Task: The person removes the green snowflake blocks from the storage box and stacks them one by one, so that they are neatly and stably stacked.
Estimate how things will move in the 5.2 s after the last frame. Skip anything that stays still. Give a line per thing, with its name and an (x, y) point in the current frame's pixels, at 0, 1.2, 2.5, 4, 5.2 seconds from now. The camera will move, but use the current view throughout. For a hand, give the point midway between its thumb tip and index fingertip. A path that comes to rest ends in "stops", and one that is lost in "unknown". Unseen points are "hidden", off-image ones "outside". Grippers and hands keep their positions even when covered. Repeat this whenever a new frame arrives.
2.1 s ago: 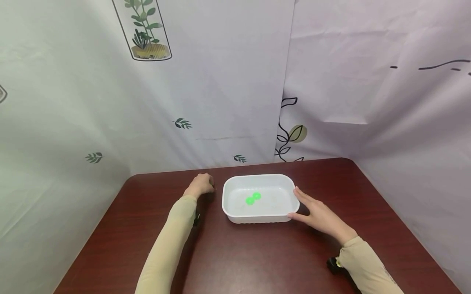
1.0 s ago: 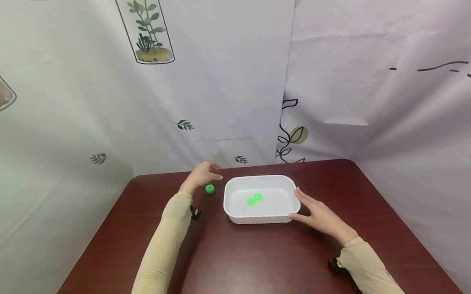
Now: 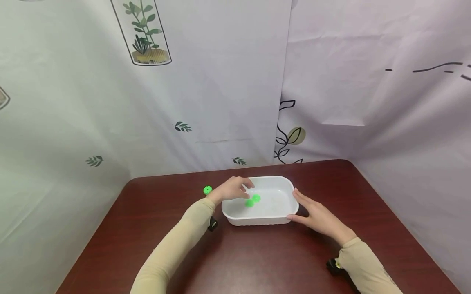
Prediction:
green snowflake block: (249, 203) (250, 203) (244, 193) (207, 188) (208, 190)
left hand: (249, 194) (246, 207) (240, 190) (199, 186) (200, 189)

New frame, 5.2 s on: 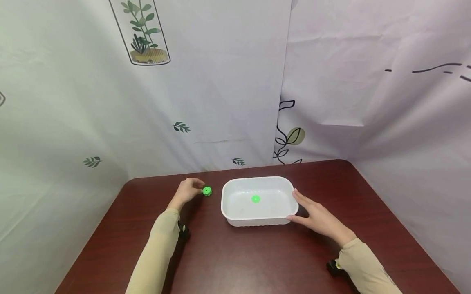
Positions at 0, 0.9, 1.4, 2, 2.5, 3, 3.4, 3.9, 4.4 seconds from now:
left hand: (199, 189) (205, 194) (206, 194) (205, 193) (214, 182) (232, 183) (244, 191) (253, 201) (254, 206)

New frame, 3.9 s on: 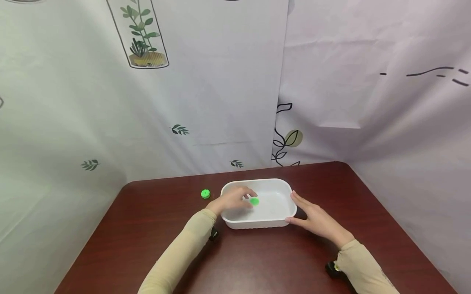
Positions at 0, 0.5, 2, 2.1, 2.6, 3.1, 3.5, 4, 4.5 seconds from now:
green snowflake block: (255, 201) (254, 201) (252, 203) (252, 202) (251, 192) (232, 181) (212, 180) (205, 188) hidden
left hand: (252, 204) (252, 208) (252, 207) (252, 208) (250, 195) (231, 183) (212, 181) (204, 189) unknown

